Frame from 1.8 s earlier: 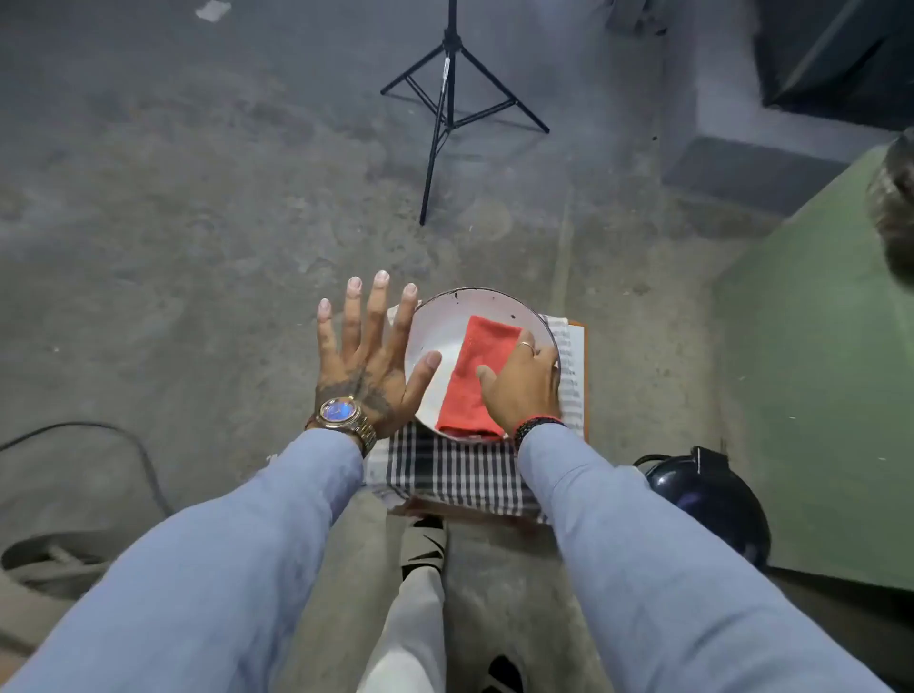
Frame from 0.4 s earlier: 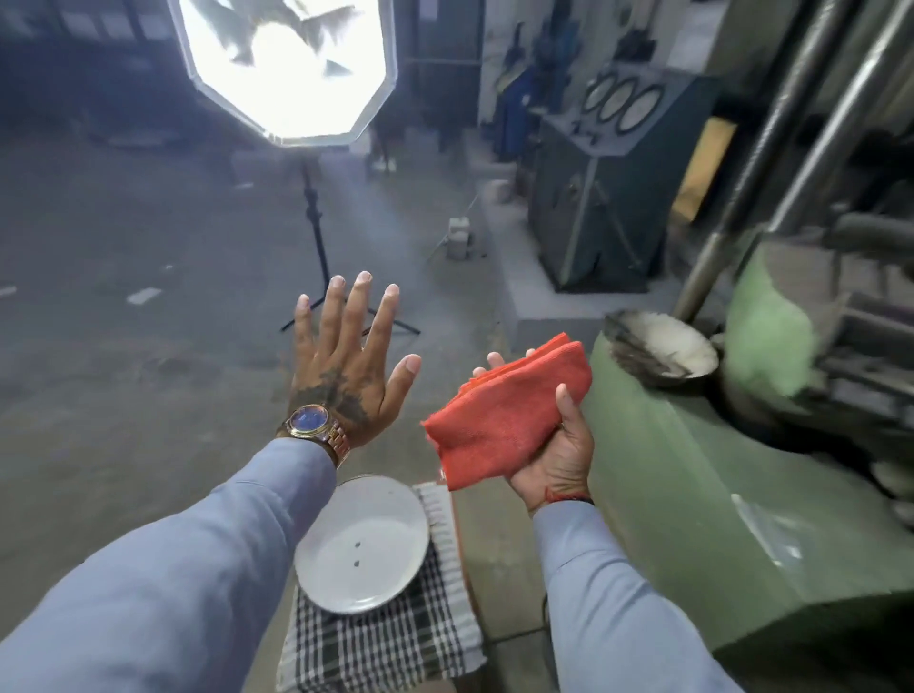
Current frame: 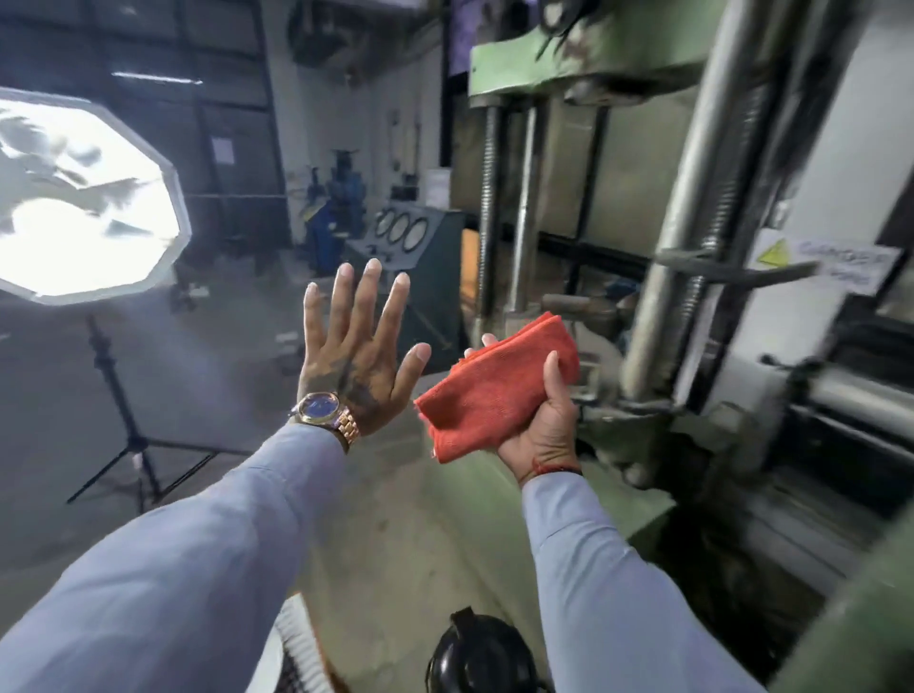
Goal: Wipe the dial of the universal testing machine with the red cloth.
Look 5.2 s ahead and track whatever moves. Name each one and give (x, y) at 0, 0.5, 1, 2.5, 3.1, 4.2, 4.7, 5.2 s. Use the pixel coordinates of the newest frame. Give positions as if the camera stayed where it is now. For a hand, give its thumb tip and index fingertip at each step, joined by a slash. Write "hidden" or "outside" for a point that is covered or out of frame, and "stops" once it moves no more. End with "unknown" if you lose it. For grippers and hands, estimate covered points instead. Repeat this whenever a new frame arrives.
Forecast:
red cloth: (497, 389) outside outside outside outside outside outside outside
left hand: (417, 343)/(392, 279) outside outside outside outside outside outside outside
right hand: (538, 353)/(478, 351) outside unknown

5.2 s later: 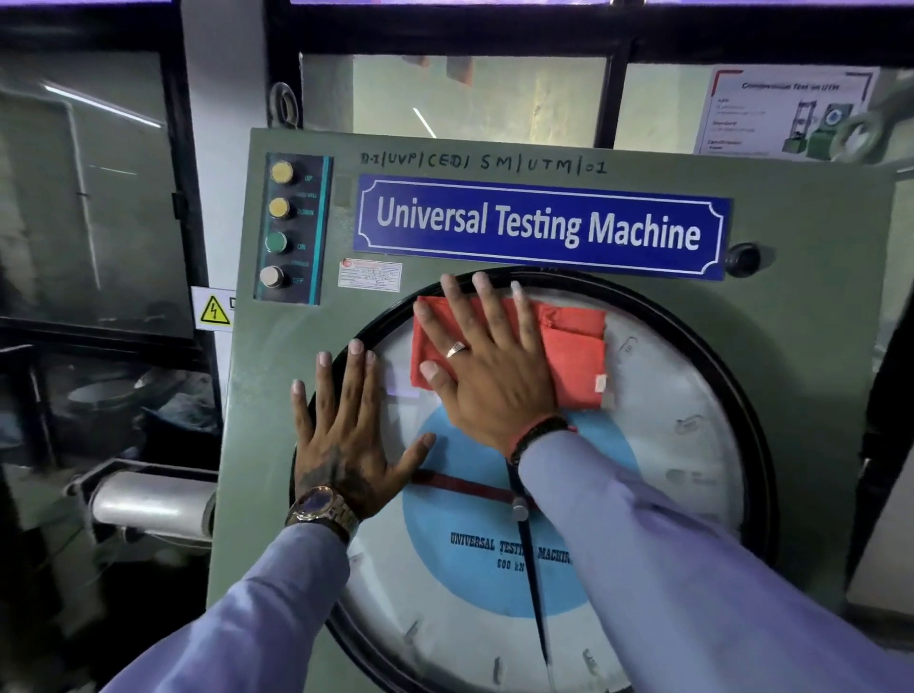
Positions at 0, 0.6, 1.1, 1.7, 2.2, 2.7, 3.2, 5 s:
red cloth: (510, 350) (714, 399) (457, 311) (667, 340) (647, 334) (447, 315) (672, 359) (257, 583)
left hand: (425, 433)/(365, 355) (505, 398)/(453, 314) (420, 473)/(373, 396) (502, 392)/(475, 312) (472, 402)/(432, 325) (403, 454)/(352, 387) (523, 393)/(501, 312) (63, 533)/outside
right hand: (431, 358)/(426, 295) (648, 360)/(697, 306) (375, 329)/(385, 301) (597, 309)/(625, 261) (561, 300)/(575, 251) (371, 346)/(363, 308) (605, 323)/(641, 268) (344, 475)/(235, 451)

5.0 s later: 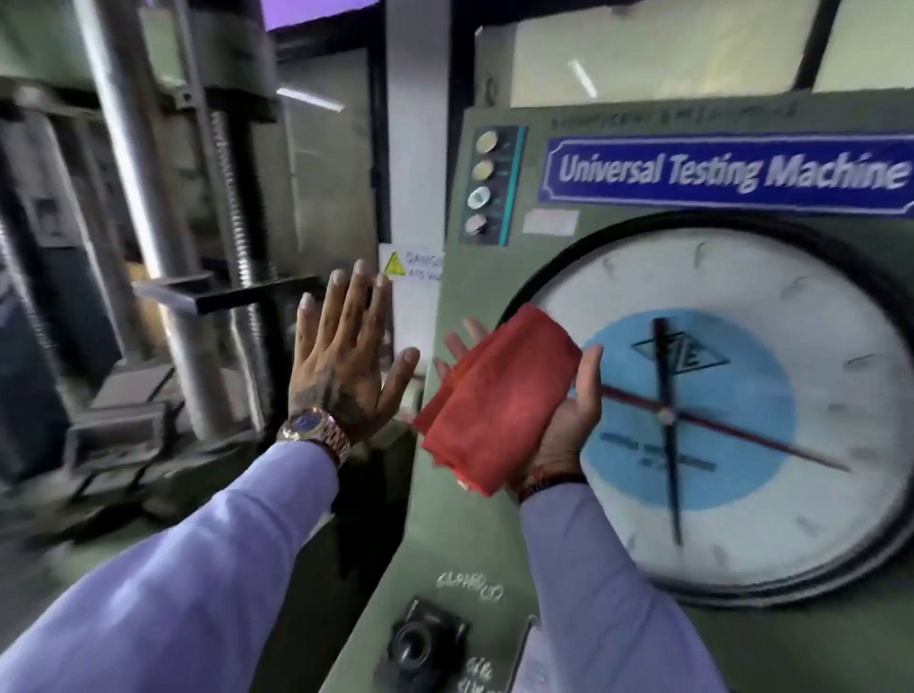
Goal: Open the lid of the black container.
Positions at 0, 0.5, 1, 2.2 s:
red cloth: (498, 399) (268, 618) outside outside
left hand: (410, 347)/(376, 277) outside outside outside

